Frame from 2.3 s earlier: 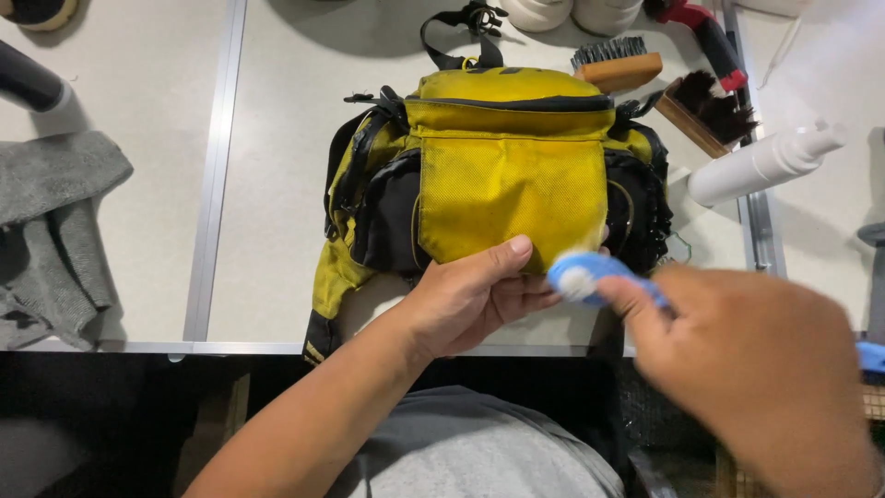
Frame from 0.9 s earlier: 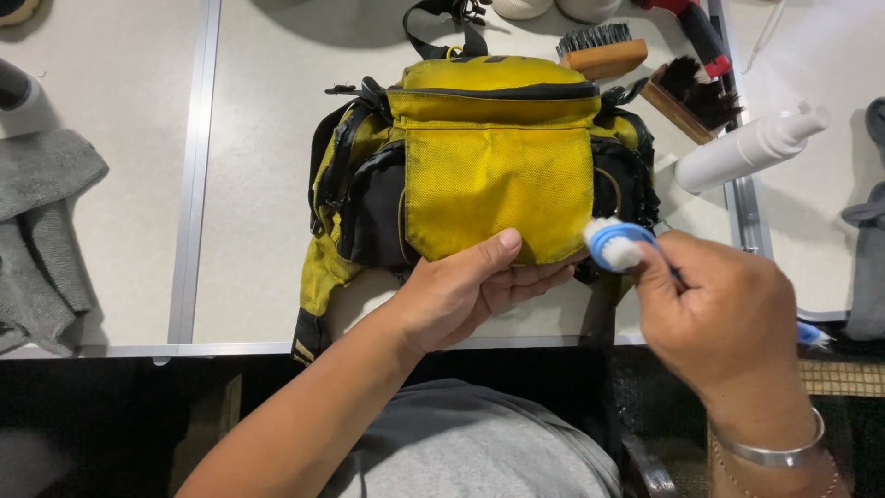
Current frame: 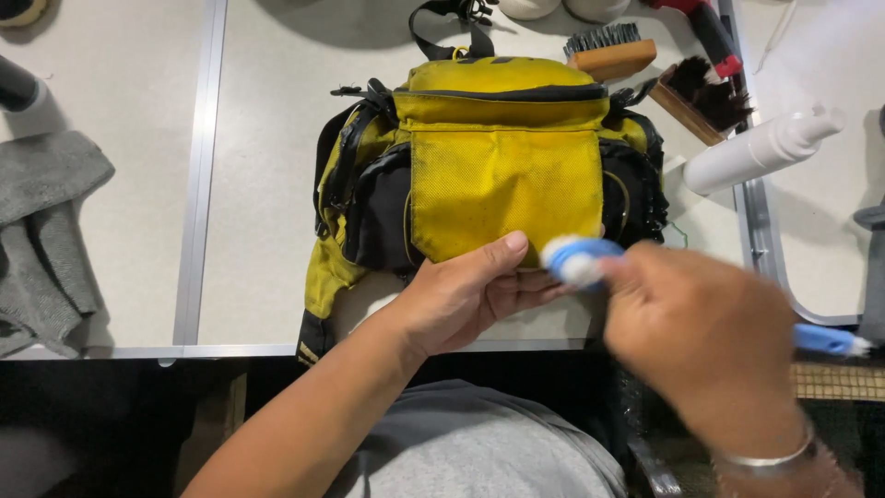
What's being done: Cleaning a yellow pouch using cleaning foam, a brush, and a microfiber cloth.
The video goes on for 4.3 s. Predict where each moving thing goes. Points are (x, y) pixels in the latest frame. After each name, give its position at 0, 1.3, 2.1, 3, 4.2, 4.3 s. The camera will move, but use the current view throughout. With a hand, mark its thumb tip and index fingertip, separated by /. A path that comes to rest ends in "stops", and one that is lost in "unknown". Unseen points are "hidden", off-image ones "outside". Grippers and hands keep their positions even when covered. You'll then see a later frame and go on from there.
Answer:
yellow and black waist pouch: (489, 180) (491, 182) (495, 182) (485, 182) (467, 181) (479, 180)
blue brush with white bristles: (671, 293) (693, 237) (660, 283) (625, 270) (560, 221) (576, 246)
left hand: (519, 240)/(568, 250) (528, 242)/(571, 225) (524, 274)/(570, 254) (410, 186)/(484, 193) (440, 206)/(460, 231) (444, 204)/(419, 232)
right hand: (624, 265)/(646, 318) (640, 208)/(669, 250) (584, 263)/(621, 291) (567, 255)/(612, 298) (484, 216)/(557, 258) (483, 252)/(546, 270)

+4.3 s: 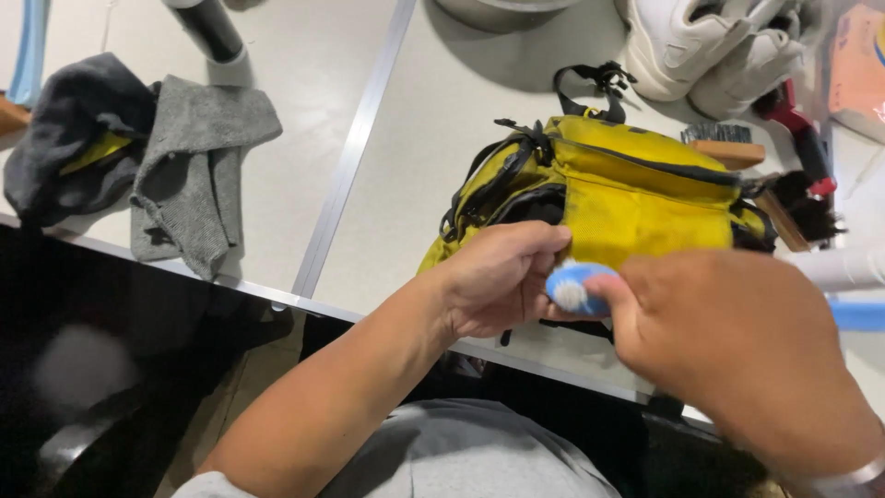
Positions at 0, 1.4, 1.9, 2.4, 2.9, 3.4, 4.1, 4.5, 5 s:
blue brush with white bristles: (691, 299) (783, 421) (741, 408) (695, 394) (644, 379) outside outside (809, 298) outside
gray microfiber cloth: outside outside (864, 339) (735, 311) (608, 283) (747, 384) (852, 410) (746, 272) (818, 359)
left hand: (572, 234)/(547, 253) (569, 231)/(600, 242) (569, 224)/(604, 236) (559, 234)/(614, 246) (557, 238)/(550, 255) (570, 237)/(622, 247) (640, 270)/(637, 241) (615, 293)/(633, 278) (603, 299)/(611, 308)
right hand: (602, 284)/(650, 314) (795, 407)/(780, 425) unknown

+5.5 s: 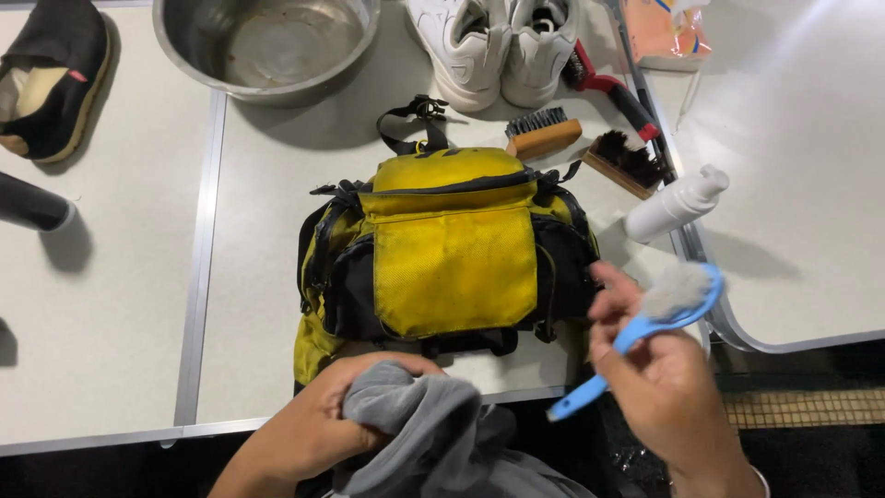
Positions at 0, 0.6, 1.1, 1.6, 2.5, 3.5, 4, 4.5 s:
blue brush with white bristles: (639, 332) (583, 283) stops
gray microfiber cloth: (429, 432) (434, 465) (481, 471) (479, 260) (507, 273) (579, 320) (608, 338) (609, 314)
left hand: (399, 421)/(440, 386) (402, 484)/(454, 419) (405, 443)/(418, 384) (393, 264)/(419, 261) (388, 274)/(431, 261) (371, 320)/(371, 269) (388, 279)/(433, 252) (405, 126)/(376, 157)
right hand: (593, 352)/(578, 308) (616, 291)/(613, 246) (550, 472)/(503, 450) (452, 316)/(448, 290) (458, 329)/(471, 312) unknown

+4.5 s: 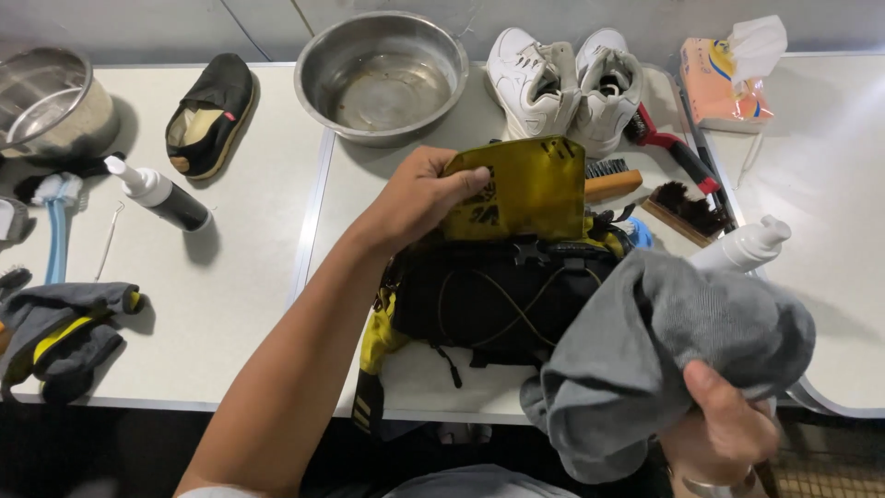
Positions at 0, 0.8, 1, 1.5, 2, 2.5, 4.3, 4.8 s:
yellow and black waist pouch: (505, 274) (504, 276) (511, 277) (505, 266) (504, 269) (503, 266) (518, 274) (532, 281)
gray microfiber cloth: (664, 353) (530, 246) (519, 267) (624, 302) (567, 253) (616, 232) hidden hidden
left hand: (489, 175)/(462, 198) (486, 133)/(514, 172) (493, 148)/(524, 167) (490, 152)/(518, 167) (506, 173)/(529, 181) (490, 157)/(504, 180) (498, 167)/(497, 134) (527, 252)/(561, 212)
right hand: (696, 368)/(720, 287) (466, 255)/(496, 266) (468, 309)/(475, 294) (577, 326)/(617, 294) (551, 202)/(565, 178) (651, 194)/(687, 178) unknown

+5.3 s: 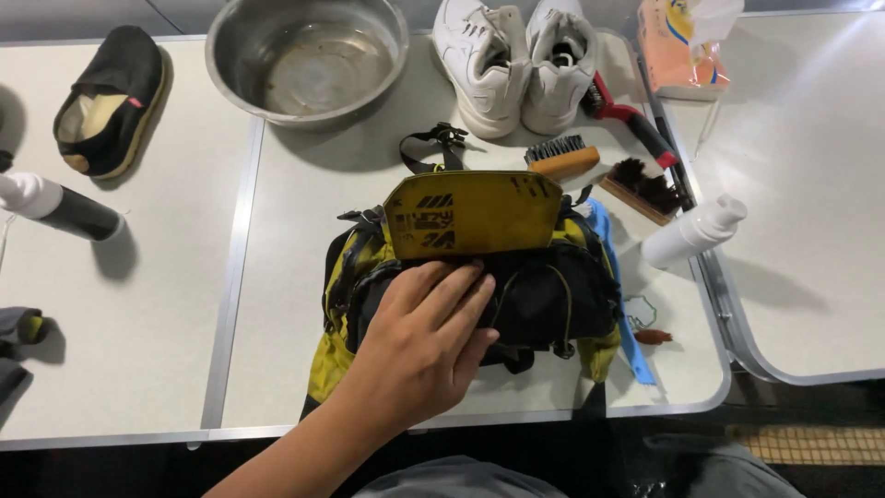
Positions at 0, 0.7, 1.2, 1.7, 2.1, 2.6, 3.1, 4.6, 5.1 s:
yellow and black waist pouch: (470, 284) (461, 281) (453, 269) (446, 266) (448, 269) (443, 271) (447, 277) (453, 282) (439, 284)
blue brush with white bristles: (619, 297) (619, 297) (619, 297) (619, 297) (619, 297) (619, 297) (619, 297) (634, 292) (484, 274)
white foam pump bottle: (690, 232) (684, 272) (484, 301) (478, 290) (434, 280) (416, 277) (597, 274) (573, 232) (573, 232)
left hand: (490, 319)/(493, 281) (474, 295)/(422, 246) (407, 208)/(404, 162) (417, 163)/(405, 194) (414, 165)/(396, 197) (415, 166)/(405, 202) (418, 172)/(413, 206) (415, 171)/(415, 200) (410, 182)/(396, 203)
right hand: (818, 447)/(842, 398) (661, 254)/(734, 205) (471, 293)/(492, 209) (466, 287)/(489, 211) (422, 298)/(428, 217) (411, 287)/(406, 229) (582, 273)/(663, 198) (648, 305)/(652, 280) (505, 273)/(501, 258)

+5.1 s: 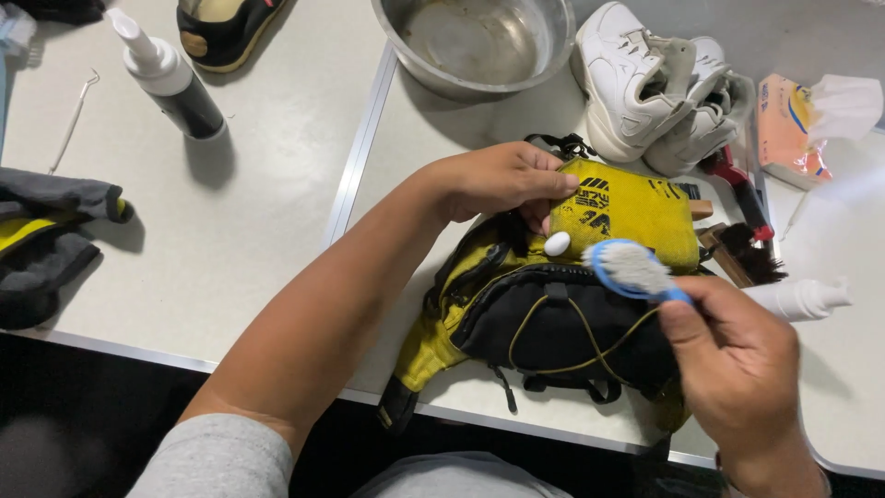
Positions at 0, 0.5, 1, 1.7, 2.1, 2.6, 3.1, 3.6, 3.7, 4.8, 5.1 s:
blue brush with white bristles: (684, 307) (666, 279) (658, 286) (674, 261) (667, 270) (677, 245) (686, 244) (667, 255) (660, 250) (653, 269) (684, 280)
left hand: (578, 184)/(553, 200) (581, 183)/(554, 203) (581, 182)/(563, 205) (584, 188)/(562, 208) (585, 185)/(573, 209) (587, 187)/(578, 214) (583, 185)/(573, 209) (586, 189)/(561, 208) (586, 189)/(563, 210) (581, 192)/(550, 206) (582, 192)/(557, 211)
right hand: (663, 306)/(656, 289) (620, 263)/(624, 266) (617, 259)/(632, 284) (636, 245)/(656, 269) (613, 258)/(643, 286) (631, 238)/(654, 259) (637, 253)/(676, 277) (612, 265)/(656, 289) (596, 264)/(643, 287) (593, 265)/(621, 296) (628, 281)/(646, 300)

